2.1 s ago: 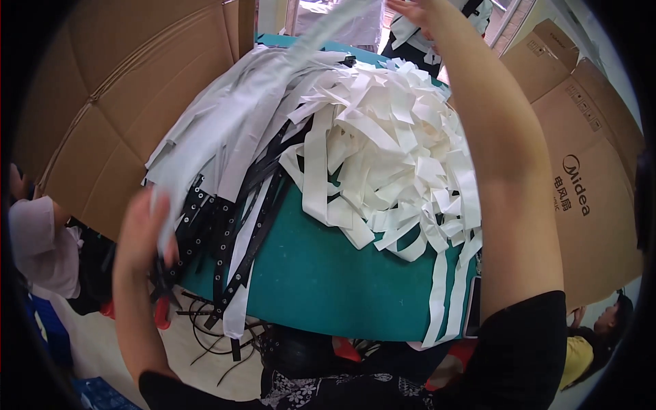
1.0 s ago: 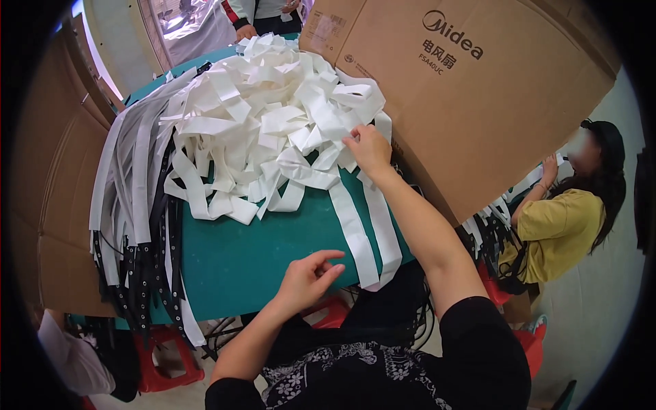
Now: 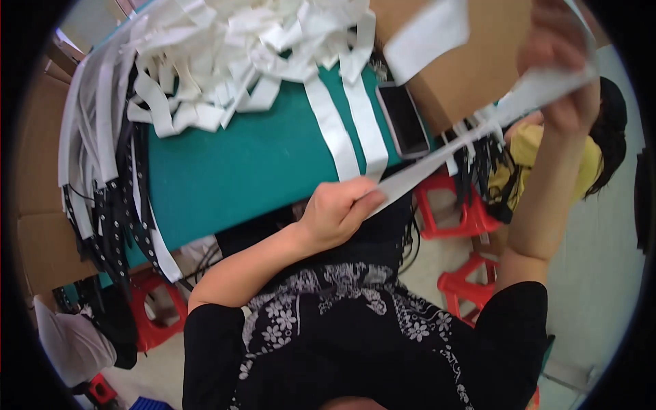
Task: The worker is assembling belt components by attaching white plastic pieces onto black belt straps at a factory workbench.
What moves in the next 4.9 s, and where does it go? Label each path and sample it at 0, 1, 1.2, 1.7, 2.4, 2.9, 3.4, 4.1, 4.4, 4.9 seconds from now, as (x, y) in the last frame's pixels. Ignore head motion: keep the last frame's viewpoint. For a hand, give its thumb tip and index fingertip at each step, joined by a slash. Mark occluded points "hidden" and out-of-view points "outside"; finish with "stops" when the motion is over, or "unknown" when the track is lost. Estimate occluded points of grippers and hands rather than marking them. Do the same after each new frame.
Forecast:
white plastic sleeve: (472, 133) (254, 215) (262, 239) (318, 243) (281, 206) (283, 209) (284, 211) (311, 205) (296, 221) (296, 218)
black belt with eyelets: hidden (272, 259) (307, 255) (371, 233) (382, 185) (338, 194) (336, 217) (331, 226) (356, 231) (381, 219)
left hand: (381, 196)/(376, 197) (257, 158)/(271, 160) (293, 220)/(298, 217) (334, 247)/(330, 245) (301, 225)/(306, 219) (308, 228)/(309, 221) (314, 227)/(314, 220) (314, 222)/(314, 221) (308, 244)/(301, 245) (348, 206)/(343, 200)
right hand: (584, 33)/(565, 19) (279, 254)/(280, 245) (299, 237)/(298, 231) (409, 247)/(401, 218) (377, 204)/(370, 205) (336, 216)/(328, 192) (352, 215)/(352, 211) (340, 231)/(348, 225) (356, 232)/(361, 227) (376, 227)/(380, 218)

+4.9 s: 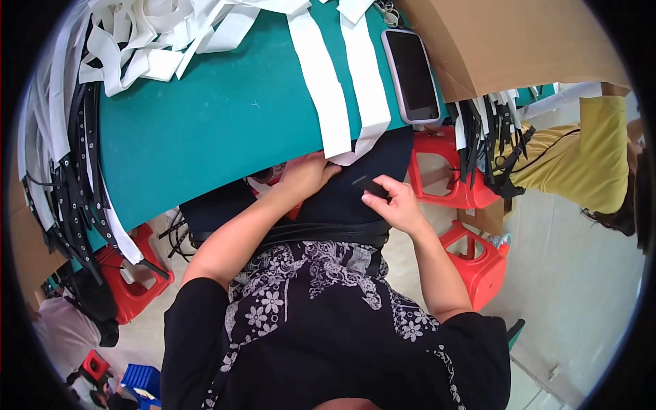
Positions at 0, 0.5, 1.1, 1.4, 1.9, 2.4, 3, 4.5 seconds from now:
black belt with eyelets: (373, 189) (353, 205) (380, 169) (369, 178) (346, 204) (336, 200) (327, 200) (416, 184)
white plastic sleeve: (369, 87) (351, 217) (297, 221) (315, 203) (275, 212) (261, 211) (286, 206) (315, 193)
left hand: (335, 168)/(330, 159) (361, 284)/(350, 275) (311, 193)/(317, 169) (312, 199)/(320, 181) (304, 210)/(305, 203) (304, 207)/(302, 203) (319, 199)/(320, 193) (336, 171)/(344, 170)
right hand: (366, 197)/(372, 186) (340, 220)/(351, 213) (389, 177)/(387, 174) (386, 185)/(386, 180) (364, 209)/(372, 204) (353, 207)/(365, 201) (338, 208)/(310, 170) (473, 185)/(479, 188)

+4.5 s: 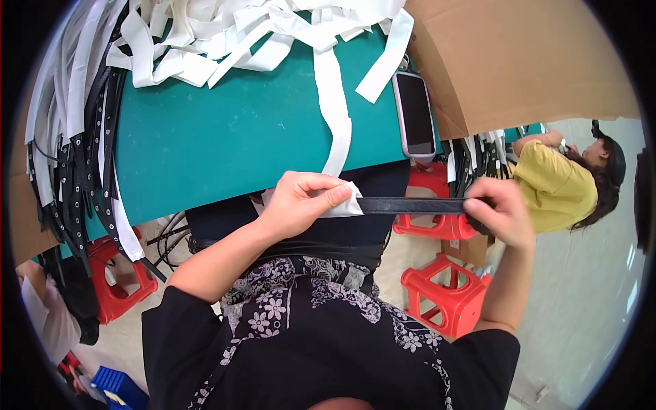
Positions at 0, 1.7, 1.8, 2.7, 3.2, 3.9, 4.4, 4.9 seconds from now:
black belt with eyelets: (412, 205) (506, 161) (515, 161) (509, 129) hidden hidden (56, 63) hidden
white plastic sleeve: (343, 201) (394, 189) (405, 194) (396, 164) hidden hidden (56, 63) hidden
white plastic sleeve: (332, 102) (332, 102) (332, 102) (332, 102) (332, 102) (332, 102) (332, 102) (486, 209)
left hand: (345, 191)/(351, 191) (383, 147)/(393, 143) (393, 144)/(402, 139) (365, 100)/(371, 87) (258, 260)/(280, 191) unknown
right hand: (460, 205)/(466, 208) (561, 154)/(579, 148) (573, 146)/(590, 141) (409, 138)/(406, 71) outside unknown

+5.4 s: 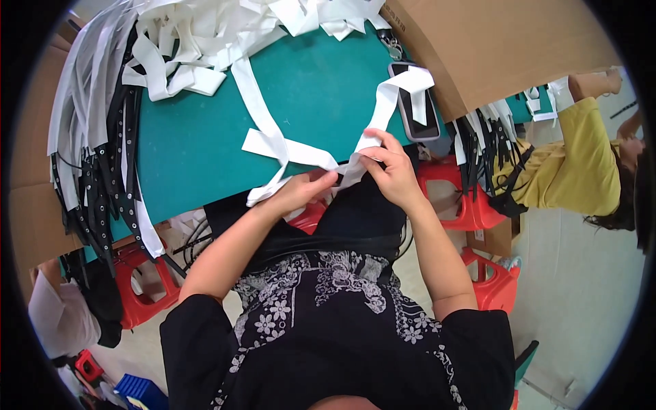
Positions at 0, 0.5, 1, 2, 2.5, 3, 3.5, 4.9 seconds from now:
white plastic sleeve: (351, 172) (347, 155) (297, 197) (344, 238) (324, 214) (314, 223) (311, 221) (336, 216)
black belt with eyelets: hidden hidden (292, 240) (404, 214) (379, 213) (377, 200) (366, 205) (350, 222)
left hand: (333, 177)/(332, 179) (338, 202)/(334, 185) (293, 203)/(288, 188) (333, 247)/(329, 240) (319, 218)/(327, 214) (323, 216)/(325, 218) (321, 217)/(319, 203) (338, 236)/(336, 226)
right hand: (364, 162)/(361, 156) (358, 137)/(356, 135) (296, 241)/(297, 235) (454, 212)/(456, 194) (381, 212)/(377, 203) (391, 222)/(392, 224) (380, 219)/(379, 213) (342, 230)/(358, 231)

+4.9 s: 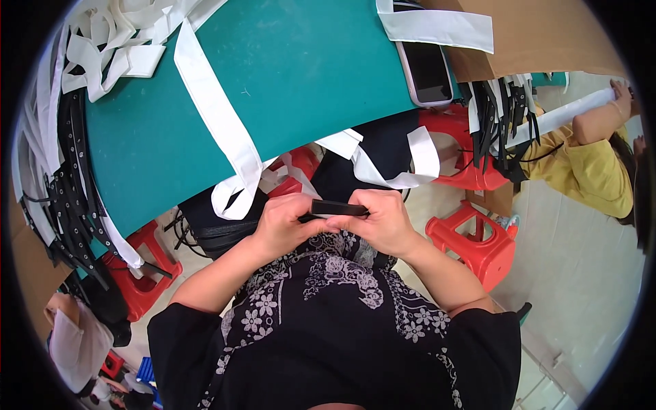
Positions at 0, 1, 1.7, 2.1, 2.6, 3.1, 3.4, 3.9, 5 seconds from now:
white plastic sleeve: (320, 217) (332, 211) (325, 219) (329, 217) (318, 224) (318, 224) (319, 221) (322, 209) (383, 181)
black belt with eyelets: (340, 208) (341, 187) (334, 195) (350, 185) (355, 210) (348, 218) (340, 218) (355, 189) (416, 165)
left hand: (327, 222)/(324, 211) (335, 223)/(314, 203) (338, 233)/(322, 219) (330, 225)/(323, 224) (321, 229)/(319, 227) (316, 231)/(319, 226) (323, 232)/(322, 220) (336, 205)/(336, 200) (396, 144)/(391, 167)
right hand: (331, 220)/(351, 218) (337, 217)/(338, 212) (332, 219)/(342, 212) (365, 203)/(360, 188) (376, 212)/(378, 207) (378, 217)/(390, 213) (369, 216)/(383, 209) (373, 186)/(362, 174) (442, 163)/(450, 158)

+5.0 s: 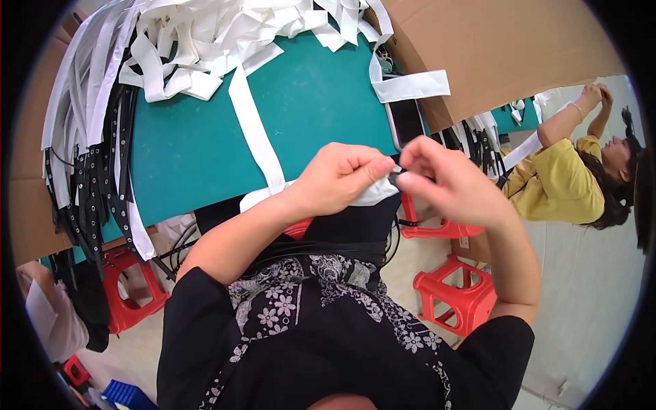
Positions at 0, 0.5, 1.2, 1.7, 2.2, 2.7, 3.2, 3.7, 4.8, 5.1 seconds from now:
white plastic sleeve: (374, 191) (384, 188) (398, 174) (396, 163) (353, 156) (386, 153) (396, 151) (284, 34) (110, 58) (110, 58)
black belt with eyelets: (396, 178) (463, 175) (514, 153) (543, 75) (453, 100) (437, 103) (473, 80) (284, 34) (110, 58) (110, 58)
left hand: (382, 164)/(379, 184) (393, 151)/(406, 164) (410, 116)/(423, 137) (400, 113)/(414, 132) (363, 104)/(361, 144) (385, 92)/(395, 126) (390, 97)/(399, 116) (321, 76)/(348, 31) (156, 129)/(159, 115) (341, 211)/(335, 188)
right hand: (412, 175)/(418, 173) (515, 161)/(528, 163) (566, 118)/(568, 107) (562, 78)/(563, 57) (501, 83)/(512, 101) (432, 102)/(446, 97) (464, 79)/(472, 64) (338, 39)/(330, 39) (378, 138)/(387, 140) (361, 185)/(370, 161)

